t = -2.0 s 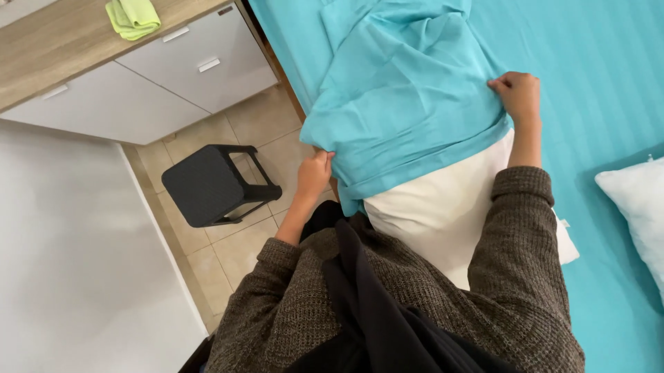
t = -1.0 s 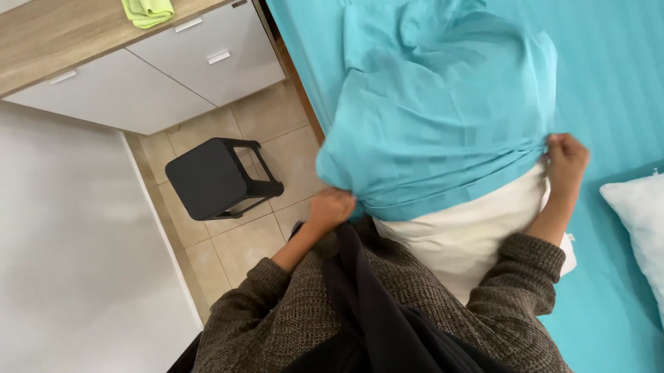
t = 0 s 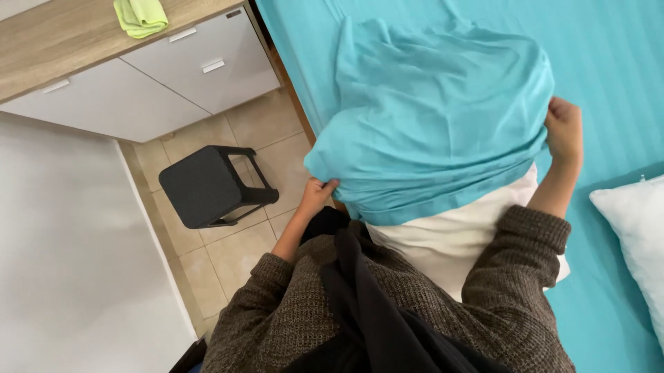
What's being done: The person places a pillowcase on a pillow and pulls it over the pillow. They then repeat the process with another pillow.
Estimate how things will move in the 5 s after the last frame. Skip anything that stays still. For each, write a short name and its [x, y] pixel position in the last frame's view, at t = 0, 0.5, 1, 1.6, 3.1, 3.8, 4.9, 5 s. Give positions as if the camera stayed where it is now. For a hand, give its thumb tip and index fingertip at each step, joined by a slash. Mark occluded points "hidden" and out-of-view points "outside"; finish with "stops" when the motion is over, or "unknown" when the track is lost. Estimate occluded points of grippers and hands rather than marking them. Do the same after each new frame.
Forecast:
turquoise pillowcase: [436, 124] [431, 119] [416, 113] [416, 114] [428, 131] [412, 142] [416, 138] [428, 141]
left hand: [340, 184]/[341, 181] [344, 182]/[335, 190] [357, 192]/[345, 186] [373, 191]/[368, 178] [360, 192]/[352, 198] [375, 197]/[364, 187] [345, 180]/[347, 180] [347, 188]/[348, 190]
right hand: [529, 113]/[523, 111] [546, 139]/[539, 131] [503, 135]/[506, 124] [469, 171]/[472, 168] [527, 131]/[524, 129] [475, 157]/[482, 136] [503, 108]/[500, 103] [525, 109]/[520, 101]

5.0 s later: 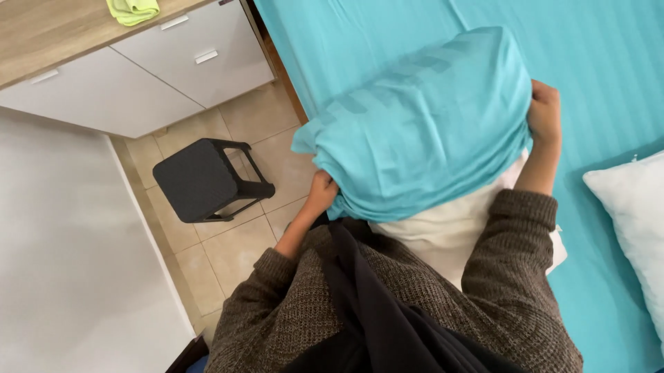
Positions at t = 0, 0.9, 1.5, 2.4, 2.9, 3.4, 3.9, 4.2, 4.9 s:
turquoise pillowcase: [420, 130] [415, 139] [416, 145] [424, 152] [423, 147] [421, 138] [416, 145] [428, 137] [430, 146]
white pillow: [446, 228] [452, 222] [460, 231] [455, 229] [452, 231] [461, 231] [456, 229] [451, 233] [465, 231]
left hand: [340, 178]/[341, 180] [338, 183]/[333, 183] [355, 215]/[353, 211] [354, 191]/[348, 193] [353, 193]/[348, 194] [386, 204]/[386, 195] [346, 190]/[342, 187] [353, 190]/[352, 183] [337, 144]/[325, 138]
right hand: [516, 96]/[510, 88] [511, 125]/[512, 119] [492, 170]/[493, 169] [522, 134]/[517, 135] [515, 142]/[513, 134] [489, 167]/[485, 156] [510, 103]/[510, 97] [525, 107]/[523, 110] [516, 168]/[538, 174]

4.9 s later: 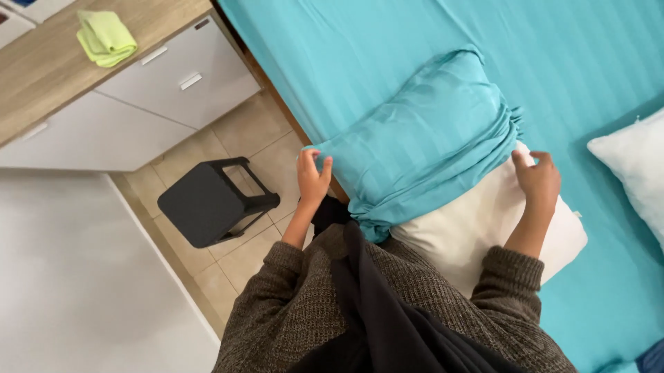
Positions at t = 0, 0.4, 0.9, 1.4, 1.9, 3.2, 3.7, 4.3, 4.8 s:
turquoise pillowcase: [425, 145] [432, 139] [427, 107] [403, 46] [389, 46] [438, 75] [415, 80] [435, 76] [419, 92]
white pillow: [472, 223] [487, 215] [514, 197] [475, 131] [472, 129] [521, 141] [513, 129] [536, 119] [519, 142]
left hand: [333, 157]/[321, 153] [394, 124]/[376, 114] [399, 80]/[393, 72] [369, 75]/[363, 37] [340, 90]/[353, 59] [354, 79]/[370, 63] [375, 53]/[377, 33] [444, 29]/[452, 2] [460, 18]/[446, 16]
right hand: [514, 153]/[536, 155] [531, 250]/[541, 267] [571, 257]/[560, 258] [449, 223]/[466, 231] [359, 124]/[379, 113] [482, 202]/[475, 201] [471, 148]/[470, 153] [516, 109]/[516, 116] [493, 63]/[486, 75]

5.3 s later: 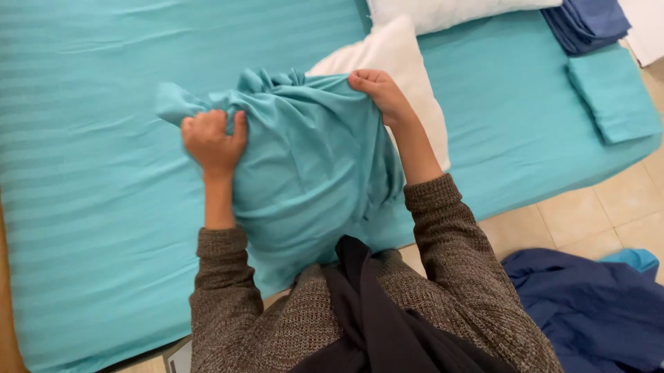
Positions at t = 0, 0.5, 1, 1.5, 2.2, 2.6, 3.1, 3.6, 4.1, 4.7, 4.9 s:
turquoise pillowcase: [301, 161] [298, 163] [339, 178] [321, 233] [351, 210] [340, 216] [335, 212] [290, 195] [292, 193] [303, 192] [299, 192]
white pillow: [399, 73] [423, 110] [472, 141] [417, 173] [431, 147] [432, 151] [459, 164] [391, 144] [390, 145] [393, 131] [392, 114]
left hand: [244, 112]/[226, 129] [300, 189]/[288, 200] [300, 214]/[273, 233] [278, 223]/[270, 225] [302, 209]/[284, 192] [294, 215]/[271, 200] [260, 227]/[247, 224] [242, 223]/[212, 217] [279, 200]/[251, 185] stops
right hand: [348, 78]/[342, 88] [342, 139]/[324, 135] [463, 167]/[454, 156] [439, 203]/[436, 196] [450, 184]/[447, 182] [422, 179]/[419, 184] [431, 142]/[429, 156] [383, 199]/[390, 187] [399, 212]/[401, 212] [424, 183]/[428, 185] [394, 163]/[404, 164]

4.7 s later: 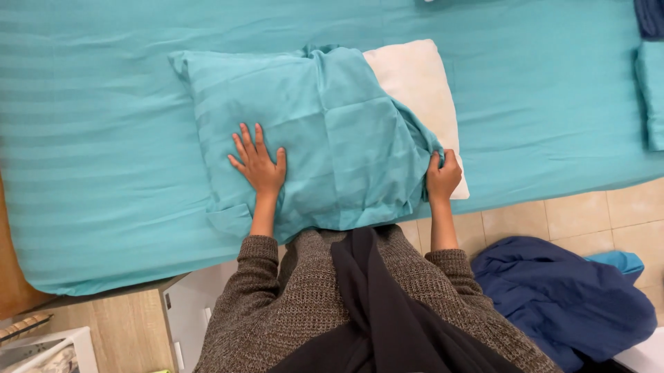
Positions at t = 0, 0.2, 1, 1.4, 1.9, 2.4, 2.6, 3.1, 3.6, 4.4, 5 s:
turquoise pillowcase: [309, 140] [305, 139] [310, 137] [312, 136] [325, 131] [316, 99] [304, 77] [279, 176] [272, 180] [310, 150] [292, 121]
white pillow: [417, 88] [420, 68] [420, 68] [420, 68] [443, 70] outside [523, 18] [402, 142] [396, 157] [431, 87] [414, 59]
left hand: [283, 147]/[257, 125] [282, 147]/[255, 124] [281, 142]/[257, 119] [264, 57]/[254, 53] [283, 60]/[274, 72] [225, 67]/[217, 87] [191, 101]/[186, 113] [270, 163]/[257, 141] [315, 164]/[302, 133] [233, 100]/[228, 95] [304, 124]/[294, 99]
right hand: [436, 150]/[440, 153] [409, 123]/[419, 127] [427, 68]/[432, 77] [398, 67]/[405, 63] [394, 57]/[394, 53] [483, 7]/[491, 9] [515, 50]/[522, 56] [445, 152]/[460, 143] [335, 180]/[329, 171] [429, 159]/[423, 145] [418, 157]/[412, 151]

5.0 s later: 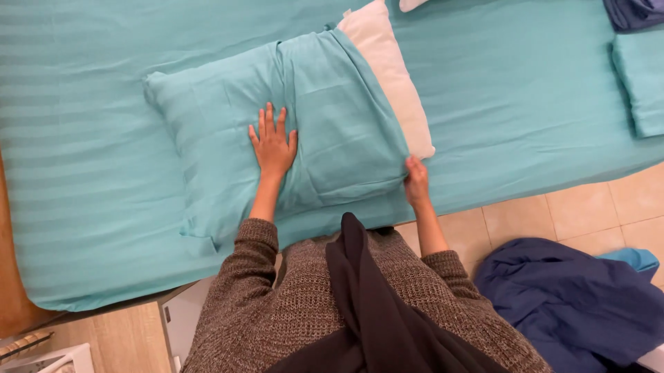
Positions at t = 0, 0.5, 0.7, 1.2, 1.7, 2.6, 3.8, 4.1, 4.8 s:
turquoise pillowcase: [282, 130] [290, 129] [290, 130] [290, 127] [291, 129] [287, 124] [312, 127] [293, 124] [298, 106]
white pillow: [386, 67] [386, 67] [386, 67] [386, 67] [386, 67] [364, 14] [473, 47] [456, 55] [414, 76]
left hand: [294, 132]/[283, 109] [295, 131]/[285, 109] [293, 130]/[283, 108] [291, 130]/[280, 109] [296, 132]/[286, 109] [282, 99]/[267, 86] [297, 104]/[281, 86] [296, 158]/[278, 134] [222, 98]/[215, 91]
right hand: [407, 158]/[401, 153] [421, 147]/[423, 150] [432, 140]/[435, 145] [396, 97]/[395, 86] [419, 96]/[421, 92] [389, 68]/[390, 68] [516, 30]/[533, 20] [514, 57]/[525, 53] [396, 124]/[413, 113]

